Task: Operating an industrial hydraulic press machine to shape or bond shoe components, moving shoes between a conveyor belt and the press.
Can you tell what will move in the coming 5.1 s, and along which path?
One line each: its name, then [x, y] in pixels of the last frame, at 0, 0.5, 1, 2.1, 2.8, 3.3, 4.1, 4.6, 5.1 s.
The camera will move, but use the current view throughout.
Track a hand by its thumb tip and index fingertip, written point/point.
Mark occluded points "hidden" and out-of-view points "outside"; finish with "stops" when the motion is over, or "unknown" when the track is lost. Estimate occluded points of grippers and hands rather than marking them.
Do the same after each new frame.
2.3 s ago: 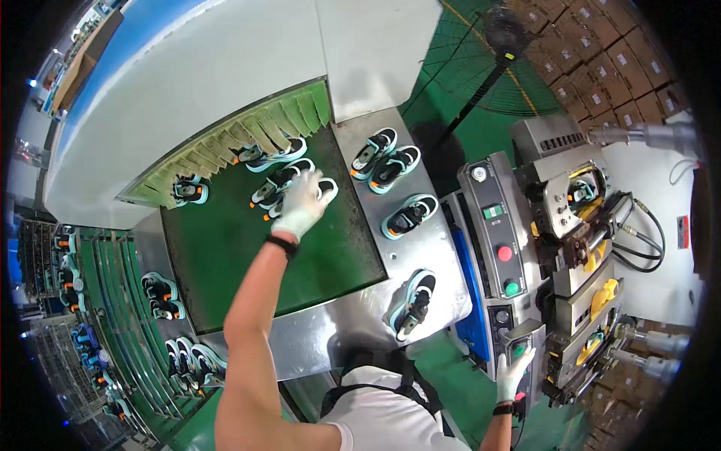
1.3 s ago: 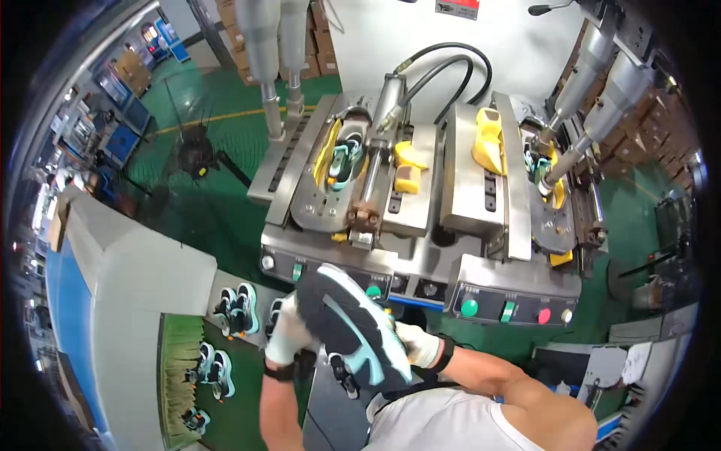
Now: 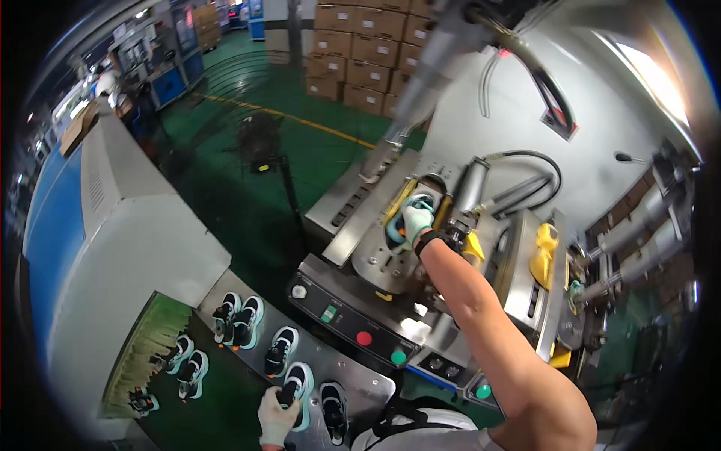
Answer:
black and mint sneaker: [408, 220] [448, 188] [410, 195] stops
black and mint sneaker: [295, 395] [312, 396] [311, 403] outside outside outside hidden hidden hidden
black and mint sneaker: [333, 412] [333, 412] [333, 412] outside hidden hidden hidden hidden hidden
black and mint sneaker: [193, 375] [193, 375] [193, 375] [193, 375] [193, 375] [193, 375] [273, 423] [453, 435] [530, 399]
left hand: [299, 402]/[282, 392] [320, 417]/[300, 411] [324, 415]/[304, 409] outside outside [249, 384]/[245, 381] [265, 426]/[259, 418] [432, 441]/[440, 418] [488, 413]/[492, 395]
right hand: [403, 207]/[406, 206] [411, 202]/[414, 205] [397, 352]/[394, 323] outside unknown

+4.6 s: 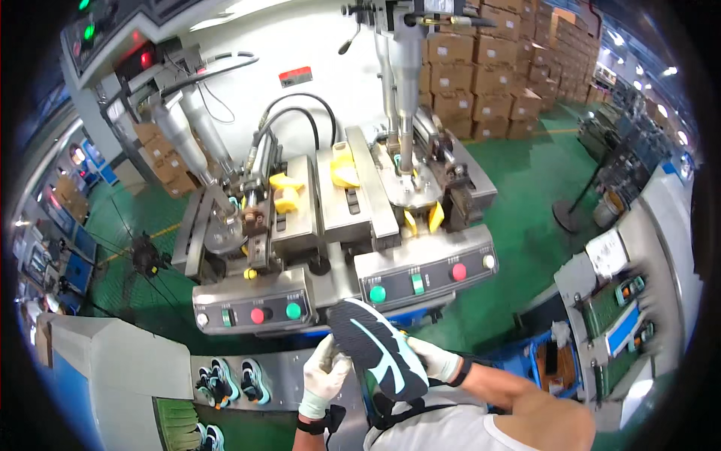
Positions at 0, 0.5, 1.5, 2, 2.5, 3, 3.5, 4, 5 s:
black and mint sneaker: hidden [413, 161] [413, 161] [410, 191] [406, 188] [341, 366] [309, 390] [317, 394] [317, 394]
black and mint sneaker: [379, 347] [452, 271] [450, 270] [487, 271] [474, 251] [396, 195] [406, 172] stops
black and mint sneaker: [216, 445] [216, 445] [216, 445] [216, 445] [216, 445] [216, 445] [216, 445] [231, 434] [292, 382]
left hand: [351, 361]/[343, 339] [406, 310]/[402, 294] [367, 268]/[357, 247] [400, 203]/[384, 196] [381, 205]/[383, 205] [329, 399]/[320, 391] [331, 398]/[315, 399] [214, 441]/[208, 434] [263, 388]/[262, 374]
right hand: [406, 343]/[380, 343] [479, 281]/[462, 276] [463, 288]/[455, 272] [494, 291]/[493, 274] [477, 271]/[476, 253] [389, 194]/[399, 195] [379, 262]/[378, 236] [401, 344]/[402, 313] [306, 369]/[295, 384]

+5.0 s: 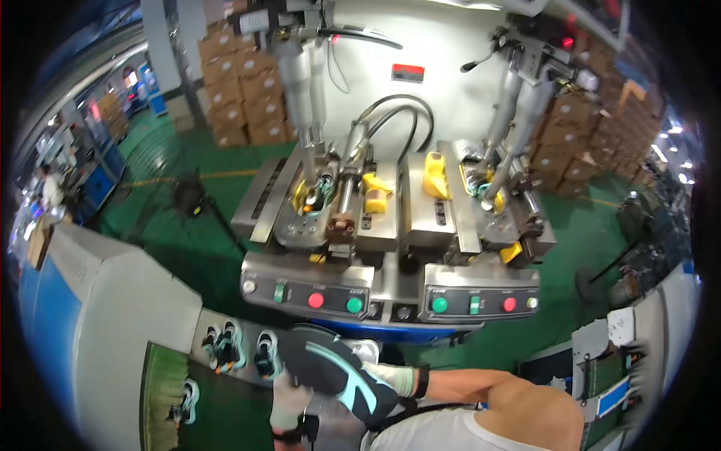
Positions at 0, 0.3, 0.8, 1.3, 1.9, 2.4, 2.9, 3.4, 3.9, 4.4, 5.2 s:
black and mint sneaker: [320, 192] [320, 192] [313, 208] [295, 229] [302, 391] [308, 387] [313, 385] [346, 382] [554, 378] [622, 369] hidden
black and mint sneaker: [334, 386] [334, 386] [334, 386] [334, 386] [334, 386] [331, 384] [328, 381] [375, 383] [575, 400] [629, 408] hidden
black and mint sneaker: [338, 372] [387, 297] [437, 251] [357, 220] [317, 209] [312, 188] stops
left hand: [305, 374]/[308, 358] [305, 267]/[300, 251] [318, 211]/[303, 201] [286, 245]/[271, 232] [315, 408]/[299, 409] [327, 405]/[313, 407] [332, 401]/[319, 397] [359, 394]/[356, 392] [525, 386]/[525, 378] [606, 377]/[614, 358] [276, 416]/[270, 415]
right hand: [356, 362]/[334, 375] [420, 304]/[390, 298] [460, 276]/[439, 265] [371, 233]/[363, 225] [303, 214]/[312, 210] [317, 319]/[313, 286] [340, 404]/[347, 390] [381, 388]/[380, 385] [546, 409]/[543, 405] [602, 416]/[602, 425] [462, 379]/[468, 369]

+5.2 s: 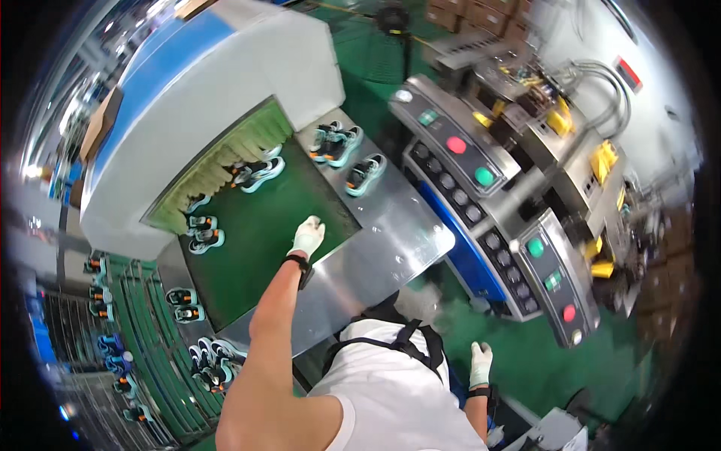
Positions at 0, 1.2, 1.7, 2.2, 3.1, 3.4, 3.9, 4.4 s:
black and mint sneaker: [260, 174] [345, 249] [485, 208] [541, 199] [547, 210] [544, 213] [540, 217] [532, 218]
left hand: [325, 226]/[320, 223] [337, 246]/[335, 240] [439, 183]/[442, 163] [455, 185]/[454, 174] [438, 193]/[436, 182] [435, 208]/[436, 196] [424, 243]/[422, 238] [401, 266]/[399, 267]
right hand: [474, 343]/[483, 342] [410, 265]/[414, 267] [509, 216]/[483, 205] [558, 229]/[535, 206] [557, 236]/[542, 220] unknown

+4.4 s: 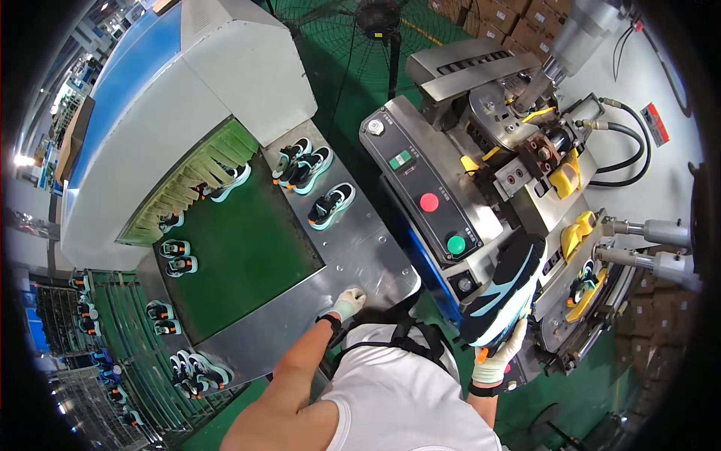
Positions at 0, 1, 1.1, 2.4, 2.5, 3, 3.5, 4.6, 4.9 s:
black and mint sneaker: [534, 107] [534, 107] [534, 107] [496, 124] [499, 127] [410, 182] [322, 291] [328, 285] [328, 285]
black and mint sneaker: [504, 293] [497, 294] [490, 291] [537, 299] [535, 290] [498, 130] [493, 134] [525, 108] [525, 108]
left hand: [365, 296]/[363, 294] [360, 291]/[359, 289] [359, 291]/[358, 290] [498, 128]/[493, 109] [503, 125]/[498, 106] [381, 198]/[377, 167] [327, 311]/[312, 296] [189, 282]/[172, 288] [179, 274]/[174, 274]
right hand: [524, 321]/[517, 301] [510, 322]/[499, 301] [508, 321]/[497, 299] [532, 327]/[529, 310] [527, 317]/[530, 299] [512, 121]/[508, 119] [486, 119]/[488, 122] [438, 304]/[453, 269] [404, 322]/[422, 299]

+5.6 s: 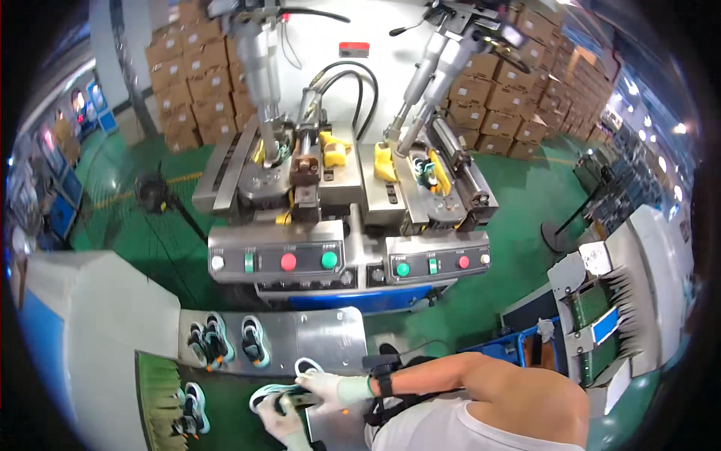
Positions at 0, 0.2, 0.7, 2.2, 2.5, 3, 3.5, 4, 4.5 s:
black and mint sneaker: [426, 173] [426, 173] [426, 173] [399, 239] outside hidden hidden hidden hidden
black and mint sneaker: [282, 400] [307, 352] [388, 318] [471, 235] [391, 290] [328, 356] [336, 353] stops
left hand: [286, 400]/[278, 397] [331, 353]/[321, 344] [345, 328]/[332, 314] [393, 250]/[380, 235] outside [318, 424]/[303, 422] [308, 350]/[300, 345] [309, 349]/[302, 346] [314, 345]/[309, 343]
right hand: [315, 405]/[298, 381] [326, 369]/[318, 350] [401, 324]/[384, 323] [492, 248]/[475, 246] [418, 288]/[402, 290] [346, 359]/[333, 354] [362, 367]/[344, 359] stops

